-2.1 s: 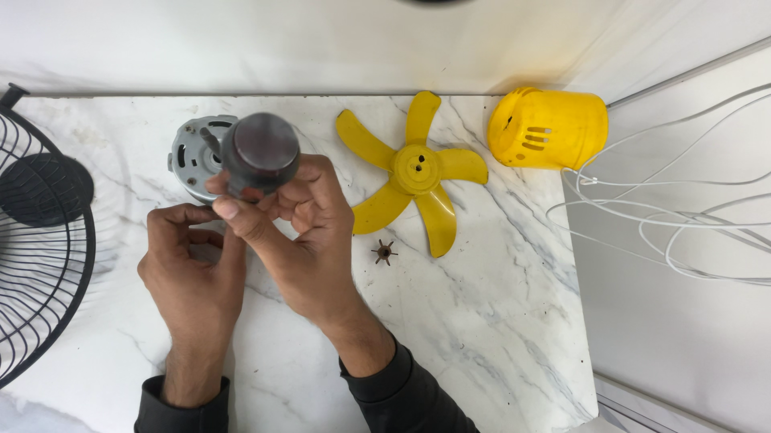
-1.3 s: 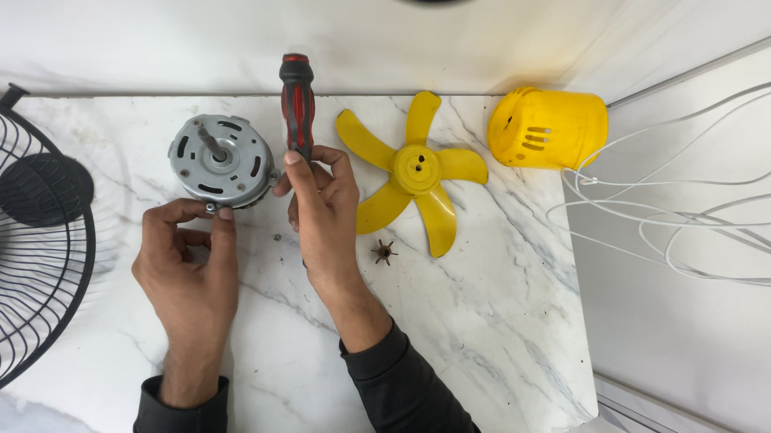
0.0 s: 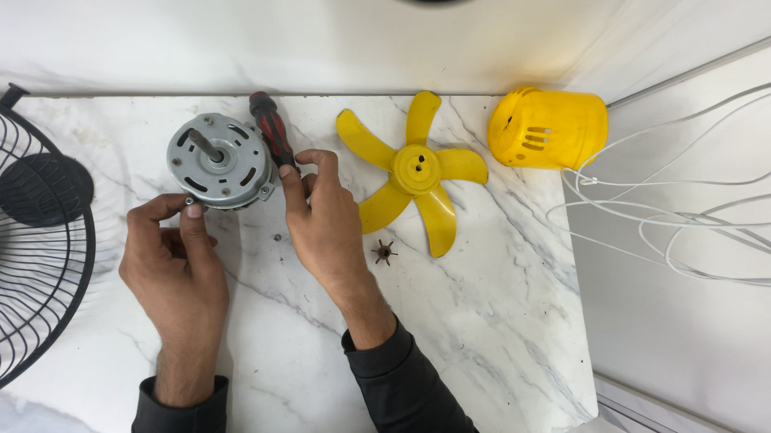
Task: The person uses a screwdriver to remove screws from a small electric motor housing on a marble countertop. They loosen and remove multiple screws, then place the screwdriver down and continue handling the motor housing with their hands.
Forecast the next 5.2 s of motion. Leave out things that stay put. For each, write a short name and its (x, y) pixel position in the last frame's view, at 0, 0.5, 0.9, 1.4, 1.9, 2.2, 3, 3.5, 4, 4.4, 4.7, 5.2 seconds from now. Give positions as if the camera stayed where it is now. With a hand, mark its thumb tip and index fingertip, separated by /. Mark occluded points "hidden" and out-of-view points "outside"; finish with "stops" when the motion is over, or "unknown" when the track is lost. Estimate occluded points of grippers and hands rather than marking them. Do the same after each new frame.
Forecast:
small silver screw: (189, 201) (186, 204) (175, 211) (176, 224) (232, 184) (260, 173) (260, 189) (256, 194) hidden hidden hidden hidden
left hand: (193, 204)/(186, 212) (188, 207)/(177, 210) (170, 219)/(163, 216) (179, 217)/(171, 222) (208, 218)/(190, 211) (240, 224)/(222, 225) (239, 215)/(167, 170) (241, 216)/(175, 209) (250, 221)/(230, 227) (217, 216)/(202, 214) (213, 215)/(202, 211) (210, 214)/(198, 211)
right hand: (286, 173)/(300, 166) (287, 179)/(295, 168) (245, 194)/(242, 186) (195, 231)/(180, 214) (234, 195)/(233, 182) (252, 185)/(255, 171) (253, 203)/(265, 191) (255, 199)/(266, 191) (249, 199)/(254, 194) (221, 213)/(229, 207) (220, 212)/(228, 206) (215, 212)/(219, 205)

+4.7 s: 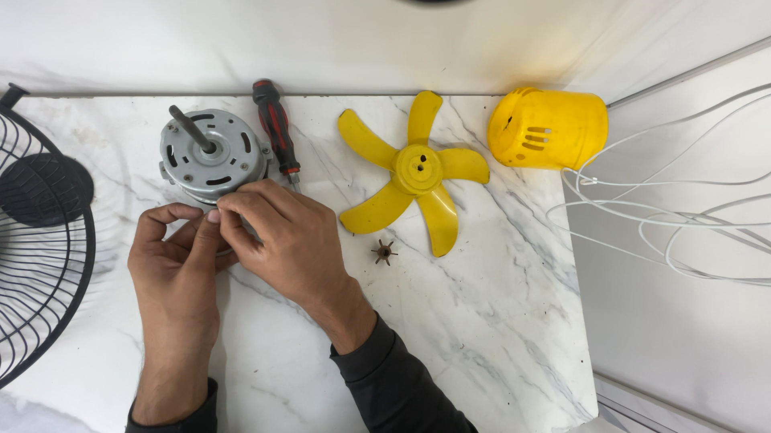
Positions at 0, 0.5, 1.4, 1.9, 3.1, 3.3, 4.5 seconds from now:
right hand: (220, 212)/(228, 206) (215, 211)/(219, 205) (219, 210)/(221, 202) (217, 211)/(217, 198) (235, 211)/(221, 201) (239, 204)/(226, 188) (206, 217)/(221, 189)

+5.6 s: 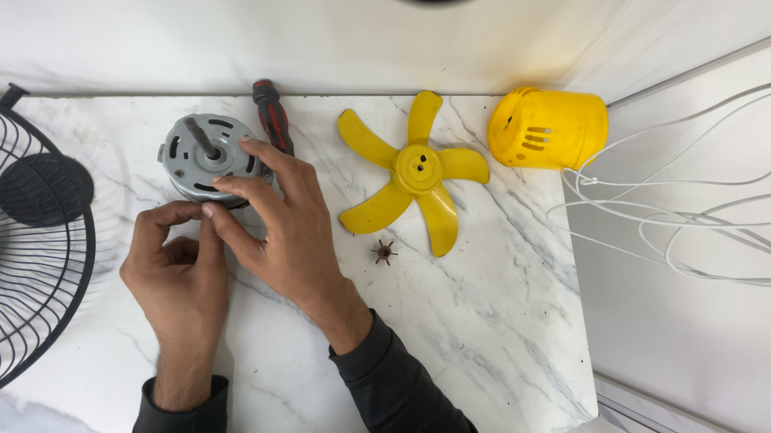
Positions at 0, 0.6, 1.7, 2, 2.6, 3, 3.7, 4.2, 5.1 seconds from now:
left hand: (213, 212)/(196, 214) (204, 210)/(188, 214) (197, 208)/(181, 210) (195, 210)/(180, 210) (195, 206)/(181, 209) (186, 204)/(181, 207) (200, 206)/(181, 213) (195, 205)/(181, 210) (194, 200)/(180, 207)
right hand: (208, 214)/(223, 188) (209, 216)/(216, 190) (202, 217)/(209, 188) (203, 221)/(210, 189) (252, 204)/(220, 182) (276, 186)/(270, 156) (277, 163)/(299, 122) (299, 155)/(300, 132) (285, 157)/(296, 141)

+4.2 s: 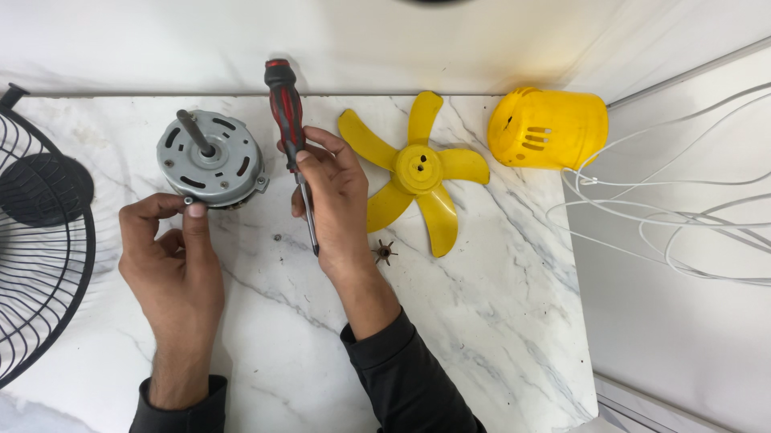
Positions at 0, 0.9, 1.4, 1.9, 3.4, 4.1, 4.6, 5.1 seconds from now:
red and black screwdriver: (294, 142) (296, 144) (291, 144) (288, 143) (280, 145) stops
right hand: (300, 154)/(301, 131) (286, 156)/(297, 140) (272, 164)/(291, 138) (259, 177)/(291, 133) (256, 178)/(284, 135) stops

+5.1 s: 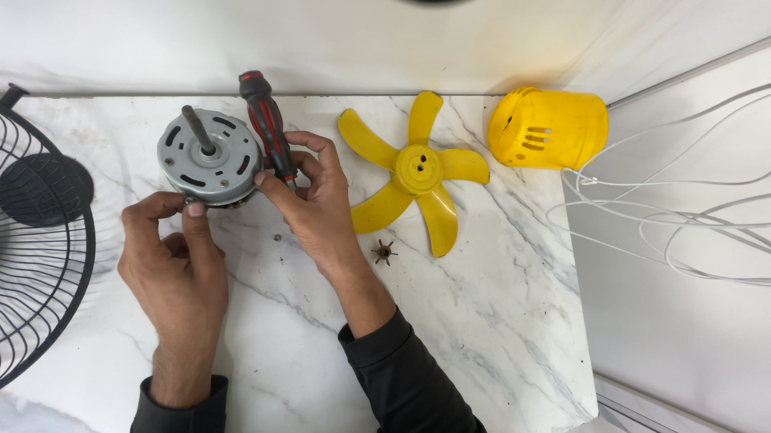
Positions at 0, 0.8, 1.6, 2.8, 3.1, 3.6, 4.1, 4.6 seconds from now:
left hand: (195, 201)/(181, 210) (193, 201)/(179, 206) (206, 204)/(183, 210) (194, 202)/(184, 209) (206, 205)/(188, 211) (217, 207)/(191, 213) (204, 204)/(187, 212) (200, 206)/(181, 210)

